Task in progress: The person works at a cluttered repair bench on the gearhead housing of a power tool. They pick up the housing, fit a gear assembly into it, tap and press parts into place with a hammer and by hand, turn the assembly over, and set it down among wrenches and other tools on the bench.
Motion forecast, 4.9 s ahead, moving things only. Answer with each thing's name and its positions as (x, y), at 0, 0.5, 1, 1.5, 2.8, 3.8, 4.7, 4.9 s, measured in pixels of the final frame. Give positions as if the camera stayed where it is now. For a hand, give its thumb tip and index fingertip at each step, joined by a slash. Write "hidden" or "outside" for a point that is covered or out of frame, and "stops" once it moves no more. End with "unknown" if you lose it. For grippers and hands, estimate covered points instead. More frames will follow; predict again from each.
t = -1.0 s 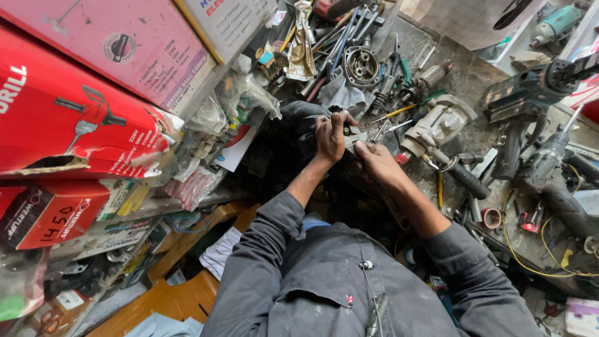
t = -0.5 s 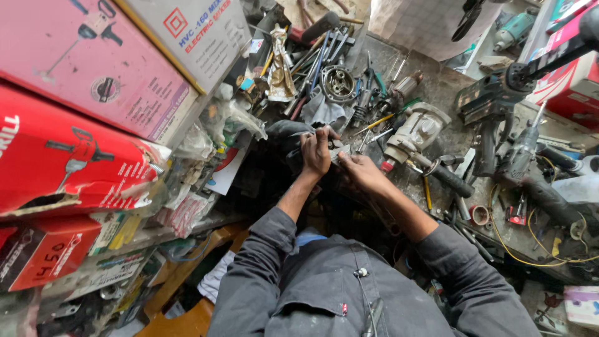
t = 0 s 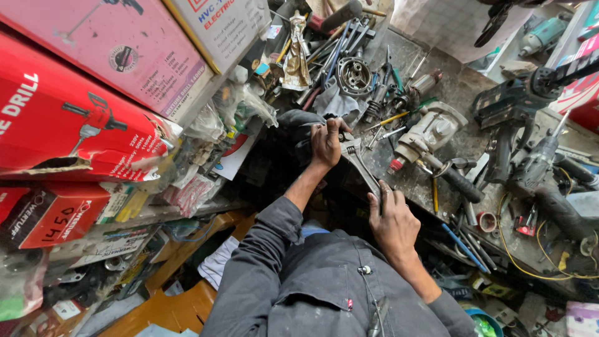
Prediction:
silver adjustable wrench: (363, 171) (369, 171) (376, 166) (382, 163) (385, 158) (384, 143) (343, 101) (349, 98)
dark grey power tool with gearhead: (307, 128) (315, 128) (319, 123) (322, 121) (327, 112) (321, 126) (315, 119) (311, 118)
left hand: (334, 117)/(349, 131) (346, 117)/(359, 134) (349, 117)/(359, 131) (350, 117)/(362, 129) (354, 115)/(363, 123) (344, 120)/(346, 106) (359, 145)/(340, 115) (357, 144)/(338, 117)
right hand: (370, 197)/(382, 184) (381, 201)/(388, 182) (392, 197)/(396, 174) (402, 191)/(402, 170) (408, 182)/(406, 162) (415, 153)/(416, 140) (323, 75)/(324, 70) (333, 74)/(335, 68)

